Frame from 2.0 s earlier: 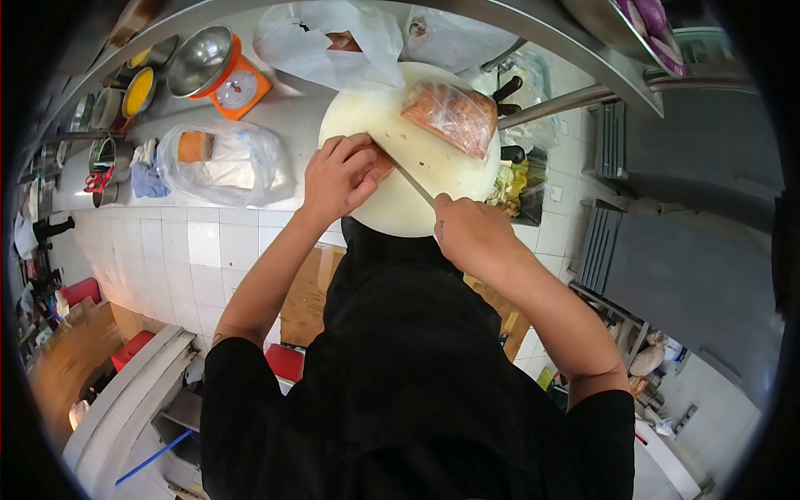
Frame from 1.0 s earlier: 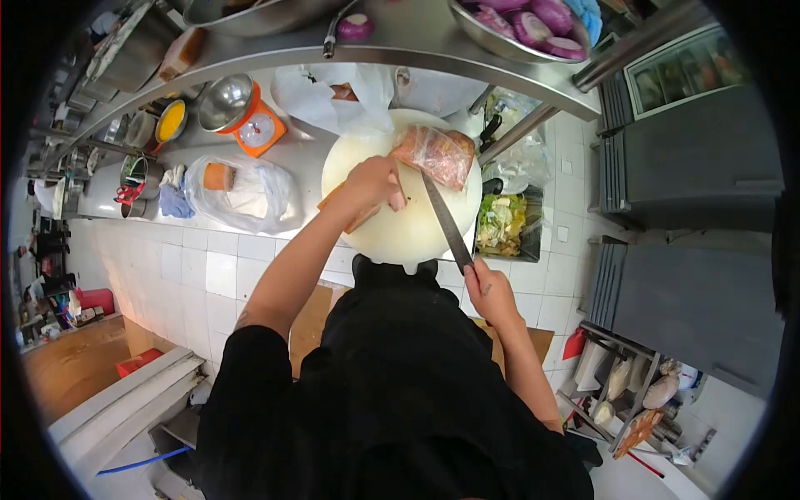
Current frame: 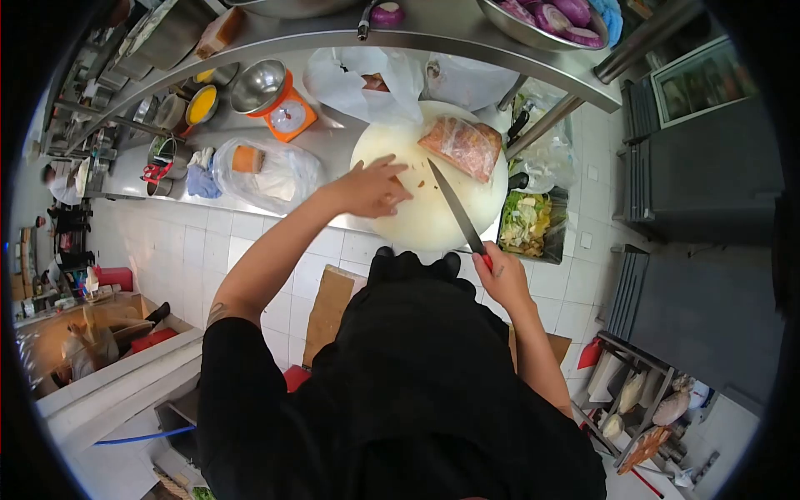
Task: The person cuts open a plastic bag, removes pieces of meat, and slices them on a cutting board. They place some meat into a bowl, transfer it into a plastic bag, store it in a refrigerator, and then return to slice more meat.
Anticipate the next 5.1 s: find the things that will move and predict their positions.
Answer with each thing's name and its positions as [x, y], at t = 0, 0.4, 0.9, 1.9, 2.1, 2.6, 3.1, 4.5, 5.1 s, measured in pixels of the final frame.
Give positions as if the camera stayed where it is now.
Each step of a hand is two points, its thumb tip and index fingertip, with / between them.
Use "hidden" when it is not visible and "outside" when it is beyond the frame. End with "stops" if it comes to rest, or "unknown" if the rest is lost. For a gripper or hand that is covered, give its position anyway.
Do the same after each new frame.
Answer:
red-handled kitchen knife: [460, 214] [456, 217] [438, 215] [410, 187] [408, 195] [413, 206] [411, 204] [465, 213] [457, 219]
block of cured pork with orange rind: [382, 195] [384, 195] [373, 164] [376, 187] [376, 185] [382, 186] [383, 186] [379, 195] [262, 85]
left hand: [393, 204]/[407, 187] [359, 210]/[397, 204] [374, 179]/[383, 146] [373, 210]/[358, 178] [375, 204]/[368, 178] [380, 199]/[380, 184] [381, 199]/[381, 185] [386, 205]/[379, 165] [269, 84]/[252, 68]
right hand: [475, 256]/[483, 253] [471, 260]/[477, 258] [457, 255]/[466, 253] [433, 234]/[443, 232] [433, 239]/[443, 236] [444, 249]/[446, 244] [441, 243]/[445, 240] [480, 253]/[485, 261] [475, 265]/[482, 274]

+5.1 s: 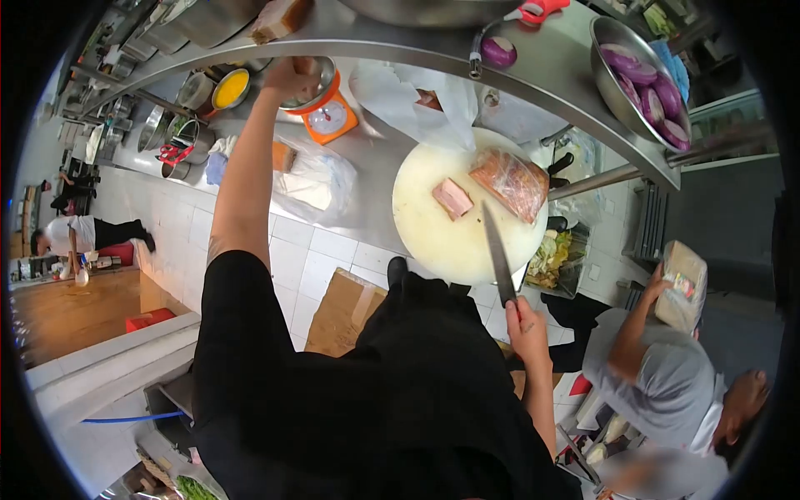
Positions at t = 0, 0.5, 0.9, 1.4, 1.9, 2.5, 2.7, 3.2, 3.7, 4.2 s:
red-handled kitchen knife: [498, 256] [450, 230] [467, 218] [467, 218] [468, 228] [479, 256] [480, 260] [469, 245] [450, 216] [456, 234]
block of cured pork with orange rind: [306, 80] [312, 83] [312, 81] [351, 133] [444, 223] [431, 214] [433, 216] [435, 215] [434, 214] [438, 226]
small thick piece of pork: [452, 197] [452, 197] [468, 191] stops
left hand: [314, 81]/[297, 59] [318, 89]/[305, 64] [326, 81]/[300, 57] [339, 133]/[348, 122] [437, 259]/[451, 226] [439, 216]/[422, 199] [440, 217]/[423, 201] [438, 217]/[425, 201] [442, 217]/[428, 202] [441, 230]/[427, 208]
right hand: [509, 304]/[514, 312] [470, 266]/[479, 273] [485, 256]/[493, 263] [484, 259]/[492, 264] [480, 271]/[488, 268] [499, 310]/[504, 308] [499, 312]/[510, 315] [494, 296]/[496, 293] [471, 265]/[473, 262] [476, 277]/[481, 275]

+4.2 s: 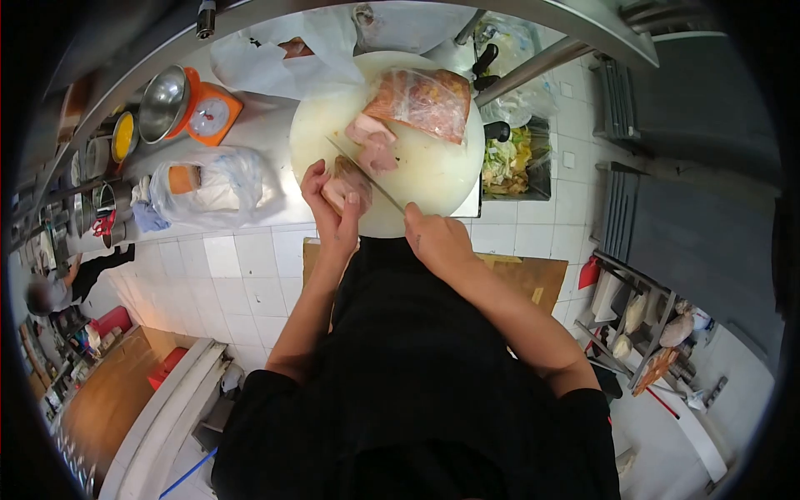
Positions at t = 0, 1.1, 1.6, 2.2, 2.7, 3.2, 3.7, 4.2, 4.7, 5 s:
red-handled kitchen knife: [375, 185] [382, 183] [382, 190] [383, 183] [381, 190] [382, 195] [364, 210] [363, 223] [354, 214] [350, 200]
block of cured pork with orange rind: [346, 187] [173, 98] [173, 96] [319, 171] [324, 179] [316, 177] [323, 181] [320, 179] stops
left hand: [352, 190]/[327, 172] [193, 87]/[181, 81] [189, 84]/[159, 75] [303, 151]/[309, 141] [322, 174]/[290, 154] [312, 176]/[300, 158] [316, 176]/[300, 166] [321, 179]/[300, 166] [324, 179]/[302, 164] [326, 177]/[302, 164]
right hand: [414, 225]/[419, 221] [412, 234]/[422, 227] [411, 235]/[422, 230] [413, 230]/[423, 224] [414, 237]/[422, 229] [416, 238]/[422, 230] [408, 261]/[413, 251] [408, 285]/[408, 266] [401, 279]/[399, 260] [397, 259]/[395, 250]

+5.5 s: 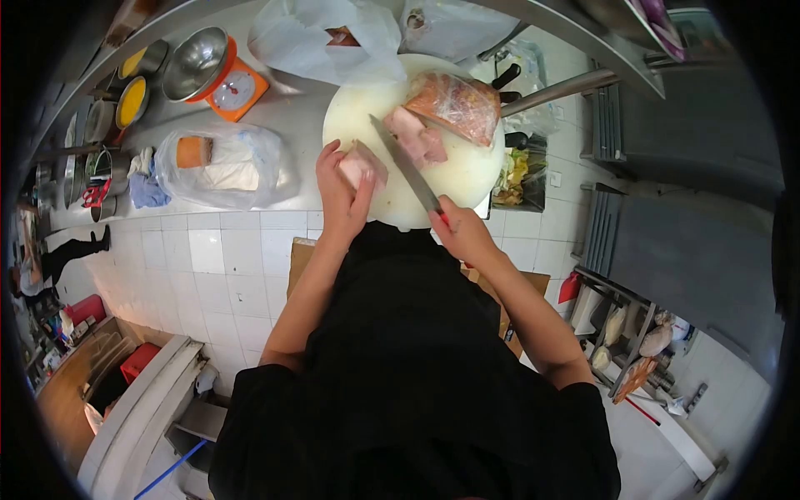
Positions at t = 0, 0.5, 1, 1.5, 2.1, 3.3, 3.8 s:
red-handled kitchen knife: [411, 174] [409, 173] [408, 169] [409, 169] [410, 167] [498, 187] [506, 197]
block of cured pork with orange rind: [361, 167] [195, 86] [212, 54] [210, 56] [148, 88] [195, 152] [195, 152]
left hand: [367, 170]/[341, 149] [168, 78]/[184, 61] [224, 55]/[209, 38] [221, 52]/[200, 33] [150, 89]/[148, 71] [398, 172]/[381, 131] [415, 137]/[392, 105]
right hand: [434, 217]/[443, 214] [432, 218]/[439, 213] [432, 218]/[441, 215] [431, 216]/[442, 213] [431, 214]/[439, 210] [507, 231]/[505, 248] [518, 238]/[513, 250]

